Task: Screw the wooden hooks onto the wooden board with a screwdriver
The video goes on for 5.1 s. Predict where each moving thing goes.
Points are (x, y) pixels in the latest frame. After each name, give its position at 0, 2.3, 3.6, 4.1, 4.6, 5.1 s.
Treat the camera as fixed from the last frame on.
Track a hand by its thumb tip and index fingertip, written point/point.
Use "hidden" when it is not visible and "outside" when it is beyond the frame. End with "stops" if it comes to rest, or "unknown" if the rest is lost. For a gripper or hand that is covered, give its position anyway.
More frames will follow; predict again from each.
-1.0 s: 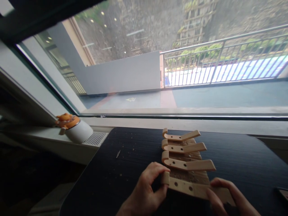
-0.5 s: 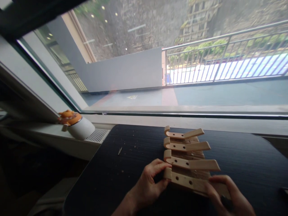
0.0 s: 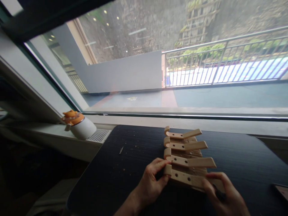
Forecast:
wooden hook: (193, 180) (190, 179) (197, 182) (199, 184) (195, 181) (196, 180)
black-handled screwdriver: (219, 194) (216, 188) (210, 185) stops
small metal screw: (122, 150) (126, 150) hidden hidden (193, 181) hidden
left hand: (170, 176)/(173, 163) (122, 151)/(127, 151) (197, 181)/(203, 184) (204, 183)/(208, 185) (189, 182)/(193, 171) (195, 181)/(194, 183)

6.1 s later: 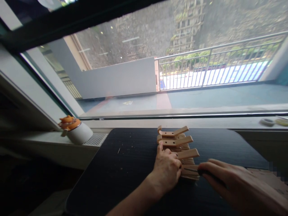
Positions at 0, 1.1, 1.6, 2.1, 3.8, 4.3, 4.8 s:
black-handled screwdriver: (200, 172) (193, 168) (181, 165) (181, 162) (180, 159) (180, 160) (183, 161)
right hand: (201, 177)/(199, 182) (196, 169)/(193, 178) (189, 162)/(187, 173) (184, 160)/(182, 168) (186, 157)/(178, 160) (184, 156)/(178, 161) unknown

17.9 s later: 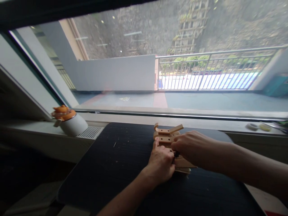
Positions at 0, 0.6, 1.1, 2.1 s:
right hand: (183, 153)/(179, 159) (180, 154)/(179, 159) (179, 157)/(183, 164) (180, 153)/(176, 159)

